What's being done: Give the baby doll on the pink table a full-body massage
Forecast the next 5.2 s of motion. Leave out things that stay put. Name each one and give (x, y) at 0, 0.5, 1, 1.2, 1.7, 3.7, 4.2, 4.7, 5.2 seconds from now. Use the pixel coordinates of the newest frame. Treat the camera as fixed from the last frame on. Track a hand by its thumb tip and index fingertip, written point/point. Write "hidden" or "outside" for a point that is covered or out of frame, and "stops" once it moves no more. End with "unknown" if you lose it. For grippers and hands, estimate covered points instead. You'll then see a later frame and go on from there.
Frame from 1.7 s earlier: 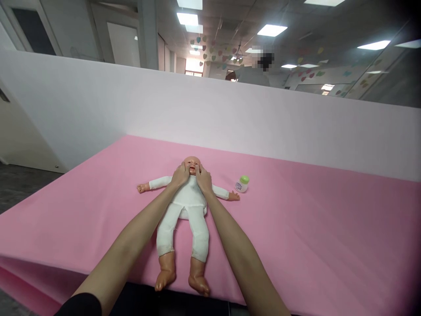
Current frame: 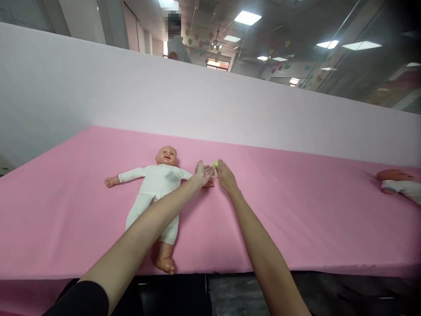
left hand: (202, 161)/(209, 163) (165, 165)/(180, 154) (155, 173)/(174, 163) (153, 162)/(169, 156) (160, 145)/(162, 150) (162, 147)/(160, 157) (166, 150)/(163, 155) (162, 148)/(163, 155) (166, 164)/(163, 154)
right hand: (217, 164)/(216, 161) (165, 171)/(174, 149) (154, 173)/(163, 153) (163, 172)/(166, 159) (179, 153)/(180, 152) unknown

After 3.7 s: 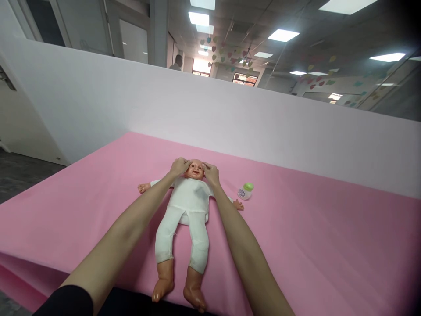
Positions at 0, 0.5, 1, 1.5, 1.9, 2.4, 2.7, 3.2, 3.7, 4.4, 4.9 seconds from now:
left hand: (192, 161)/(188, 170) (195, 164)/(191, 168) (192, 161)/(190, 168) (195, 178)/(191, 167) unknown

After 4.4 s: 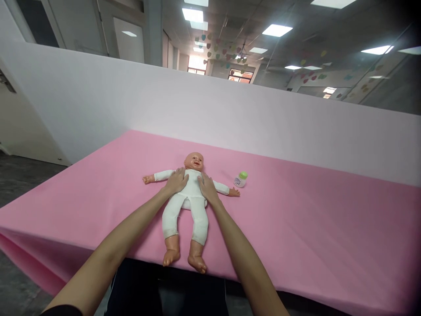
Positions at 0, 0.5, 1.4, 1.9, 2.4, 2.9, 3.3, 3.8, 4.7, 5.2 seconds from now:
left hand: (187, 175)/(185, 170) (174, 179)/(169, 170) (182, 178)/(178, 171) (169, 178)/(167, 172) (187, 176)/(186, 173) (171, 178)/(168, 171) (158, 178)/(154, 178) (163, 172)/(158, 164) unknown
right hand: (199, 176)/(199, 173) (212, 188)/(218, 182) (202, 182)/(204, 177) (217, 188)/(219, 183) (197, 179)/(198, 174) (213, 186)/(214, 185) (230, 188)/(237, 192) (227, 184)/(237, 181) (218, 174)/(226, 166) (198, 187)/(196, 186)

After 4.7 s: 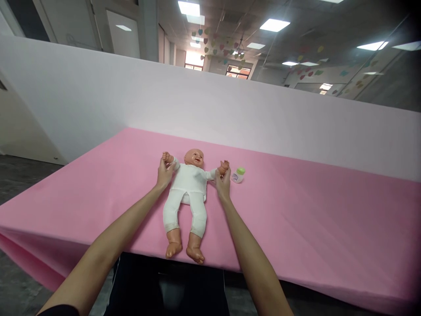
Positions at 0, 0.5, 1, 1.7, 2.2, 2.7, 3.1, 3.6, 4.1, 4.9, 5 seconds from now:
right hand: (217, 170)/(224, 162) (196, 183)/(195, 182) (224, 173)/(225, 171) (204, 181)/(201, 176) (207, 179)/(207, 173) (230, 179)/(229, 179) (207, 172)/(209, 165) (200, 181)/(197, 176) (229, 180)/(230, 178) (196, 185)/(192, 181) (201, 181)/(199, 175)

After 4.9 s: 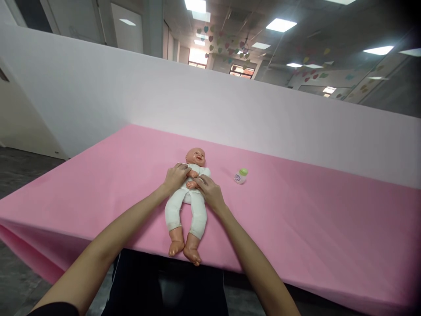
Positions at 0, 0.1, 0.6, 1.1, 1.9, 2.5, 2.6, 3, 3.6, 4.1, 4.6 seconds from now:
left hand: (187, 174)/(191, 173) (185, 170)/(187, 167) (160, 166)/(156, 165) (186, 170)/(189, 168) (162, 165)/(158, 164) (184, 169)/(186, 167) (187, 173)/(188, 171) (176, 166)/(173, 162) (165, 163)/(160, 161) (187, 177)/(191, 175) (164, 163)/(160, 162)
right hand: (198, 184)/(194, 180) (204, 181)/(202, 175) (233, 181)/(231, 180) (201, 183)/(198, 179) (234, 178)/(234, 178) (204, 183)/(203, 178) (201, 185)/(199, 181) (212, 178)/(212, 172) (231, 176)/(233, 174) (196, 188)/(191, 183) (230, 177)/(233, 174)

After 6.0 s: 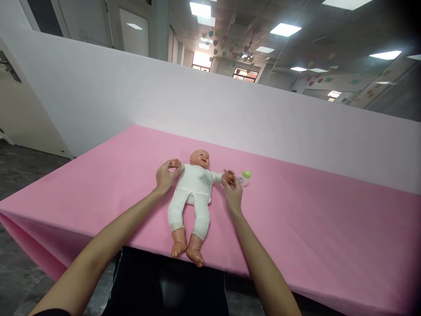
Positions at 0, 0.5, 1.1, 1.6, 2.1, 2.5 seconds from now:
left hand: (179, 167)/(177, 165) (166, 165)/(162, 165) (188, 180)/(192, 178) (167, 167)/(164, 166) (178, 167)/(175, 164) (190, 181)/(191, 183)
right hand: (223, 179)/(226, 173) (237, 184)/(236, 183) (208, 192)/(203, 185) (234, 183)/(236, 181) (225, 180)/(228, 175) (205, 192)/(198, 187)

